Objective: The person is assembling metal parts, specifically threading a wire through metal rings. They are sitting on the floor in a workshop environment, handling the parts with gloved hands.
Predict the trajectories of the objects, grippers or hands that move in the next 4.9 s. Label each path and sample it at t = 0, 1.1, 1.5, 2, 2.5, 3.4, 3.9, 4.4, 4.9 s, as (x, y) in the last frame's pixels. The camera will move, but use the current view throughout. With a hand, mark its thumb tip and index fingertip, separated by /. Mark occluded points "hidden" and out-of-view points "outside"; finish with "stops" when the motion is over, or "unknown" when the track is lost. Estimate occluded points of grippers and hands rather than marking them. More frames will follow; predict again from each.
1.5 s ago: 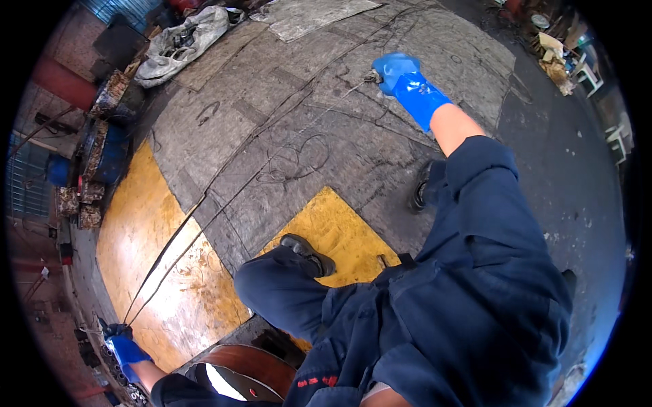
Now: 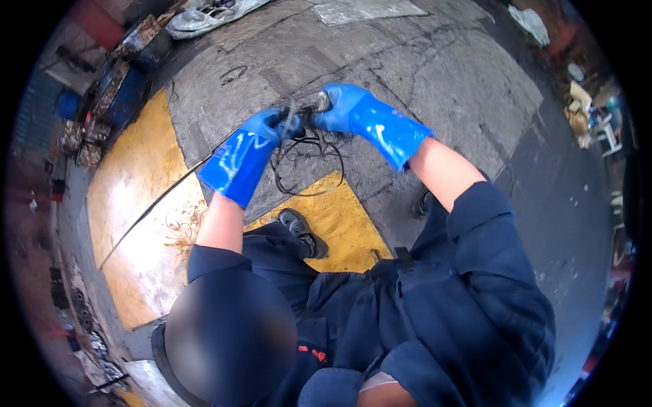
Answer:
wad of grey cotton waste rag: (320, 106) (349, 133) (439, 124) (339, 160) (326, 131) (337, 88) (362, 64) (369, 105) (364, 132)
long thin dark wire: (306, 161) (310, 183) (242, 164) (295, 162) (286, 159) (183, 204) (301, 128) (362, 160) (316, 187)
left hand: (298, 120)/(296, 119) (316, 117)/(303, 138) (239, 94)/(231, 110) (332, 117)/(323, 114) (338, 115)/(328, 110) (134, 180)/(138, 183) (268, 160)/(267, 151) (296, 127)/(298, 112) (337, 137)/(328, 142)
right hand: (314, 119)/(317, 110) (355, 126)/(351, 117) (435, 109)/(435, 105) (333, 167)/(308, 148) (338, 139)/(338, 128) (341, 89)/(341, 80) (356, 70)/(362, 49) (370, 115)/(373, 100) (355, 136)/(348, 126)

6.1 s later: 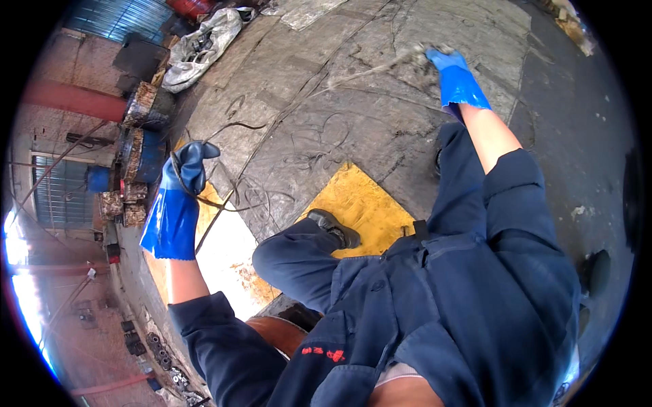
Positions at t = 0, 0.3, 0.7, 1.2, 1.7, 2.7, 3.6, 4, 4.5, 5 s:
wad of grey cotton waste rag: (426, 63) (314, 99) (273, 118) (348, 62) (353, 50) (301, 125) (314, 137) (310, 151) (308, 145) (365, 98)
long thin dark wire: (226, 168) (242, 171) (248, 186) (181, 193) (176, 228) (256, 210) (270, 178) (319, 167) (311, 170) (291, 171)
left hand: (198, 145)/(211, 153) (214, 141)/(225, 150) (233, 137)/(243, 148) (139, 211)/(148, 214) (142, 244)/(148, 250) (222, 240)/(216, 243) (239, 197)/(232, 189) (310, 159)/(294, 130) (302, 163)/(292, 141) (280, 169)/(273, 151)
right hand: (425, 49)/(427, 49) (301, 115)/(292, 91) (274, 127)/(273, 114) (355, 66)/(354, 56) (366, 53)/(361, 45) (293, 126)/(296, 118) (312, 132)/(311, 124) (318, 153)/(316, 144) (305, 137)/(306, 137) (363, 81)/(355, 78)

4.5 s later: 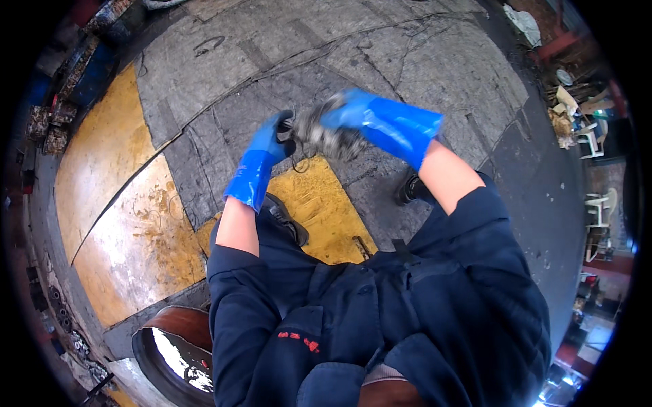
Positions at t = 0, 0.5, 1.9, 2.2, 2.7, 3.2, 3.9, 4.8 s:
wad of grey cotton waste rag: (324, 128) (398, 107) (267, 141) (271, 167) (330, 135) (364, 112) (320, 126) (464, 95)
long thin dark wire: (298, 153) (276, 146) (261, 129) (264, 126) (266, 128) (257, 138) (298, 140) (278, 154)
left hand: (291, 141)/(290, 111) (265, 139)/(262, 114) (238, 124)/(236, 110) (244, 127)/(243, 112) (222, 123)/(220, 112) (223, 138)/(218, 128) (312, 135)/(312, 102) (270, 132)/(273, 135)
right hand: (328, 119)/(322, 117) (408, 91)/(400, 83) (262, 156)/(256, 144) (259, 158)/(249, 150) (337, 140)/(333, 132) (372, 116)/(368, 107) (336, 130)/(328, 118) (462, 87)/(457, 78)

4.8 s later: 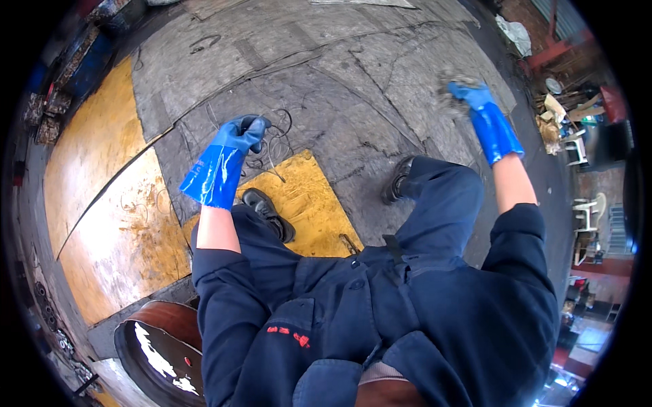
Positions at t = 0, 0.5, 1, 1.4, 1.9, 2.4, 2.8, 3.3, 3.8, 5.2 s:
wad of grey cotton waste rag: (456, 95) (380, 78) (301, 41) (298, 90) (298, 108) (354, 122) (304, 128) (318, 113) (362, 70) (355, 104)
long thin dark wire: (273, 142) (282, 136) (290, 129) (302, 135) (291, 155) (287, 140) (285, 153) (283, 124) (291, 132) (341, 144)
left hand: (267, 120)/(269, 123) (279, 108)/(278, 114) (292, 109)/(292, 117) (304, 114)/(301, 110) (294, 133)/(294, 124) (282, 119)/(287, 122) (291, 123)/(296, 125) (282, 125)/(279, 122) (282, 138)/(290, 138) (346, 112)/(341, 88)
right hand: (454, 87)/(450, 79) (384, 71)/(376, 52) (285, 34)/(272, 10) (289, 91)/(302, 67) (277, 111)/(287, 96) (350, 103)/(346, 102) (290, 138)/(293, 131) (303, 116)/(307, 112) (354, 71)/(363, 65) (365, 111)/(360, 100)

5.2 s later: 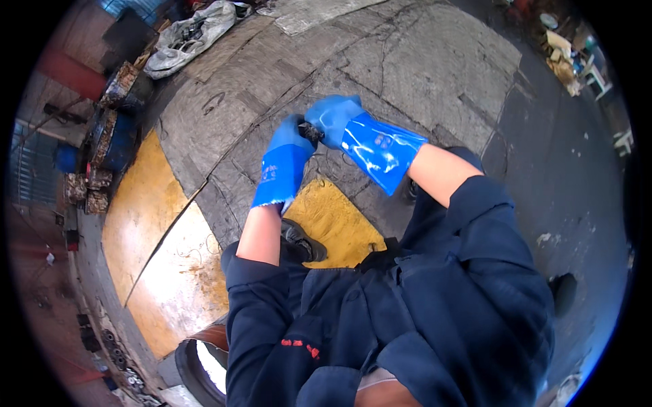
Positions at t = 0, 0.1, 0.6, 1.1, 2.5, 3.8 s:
wad of grey cotton waste rag: (311, 131) (319, 135) (426, 95) (324, 155) (350, 102) (350, 115)
long thin dark wire: (314, 168) (317, 175) (308, 160) (341, 171) (344, 168) (336, 163)
left hand: (309, 140)/(301, 120) (306, 146)/(301, 129) (278, 150)/(279, 147) (315, 148)/(313, 153) (302, 191)/(296, 171) (311, 141)/(308, 135)
right hand: (321, 134)/(315, 125) (335, 131)/(326, 120) (422, 79)/(420, 78) (332, 152)/(315, 133) (359, 104)/(360, 95) (344, 114)/(336, 103)

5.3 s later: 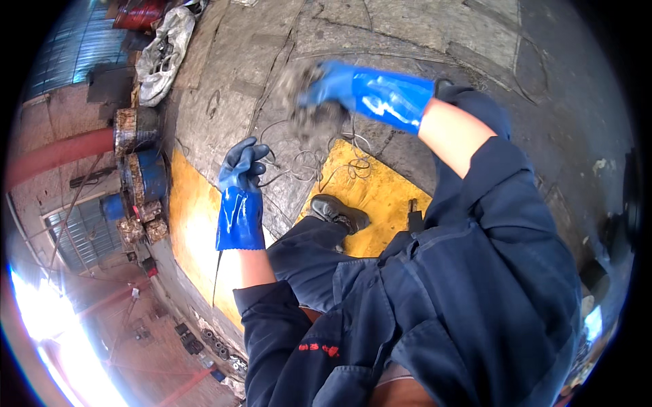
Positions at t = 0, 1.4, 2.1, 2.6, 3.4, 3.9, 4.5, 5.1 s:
wad of grey cotton waste rag: (311, 105) (315, 151) (309, 120) (310, 118) (342, 42) (371, 32) (352, 43) (317, 93)
long thin dark wire: (311, 163) (349, 163) (319, 163) (324, 156) (205, 135) (193, 141) (244, 131) (321, 119)
left hand: (252, 149)/(253, 139) (317, 173)/(322, 161) (254, 152)/(254, 136) (294, 139)/(294, 124) (107, 207)/(102, 190) (83, 234)/(79, 225) (126, 178)/(123, 174) (325, 108)/(324, 112)
right hand: (305, 95)/(300, 80) (303, 146)/(271, 145) (326, 128)/(306, 113) (313, 129)/(314, 116) (353, 47)/(353, 37) (378, 37)/(376, 23) (350, 50)/(353, 39) (333, 91)/(330, 87)

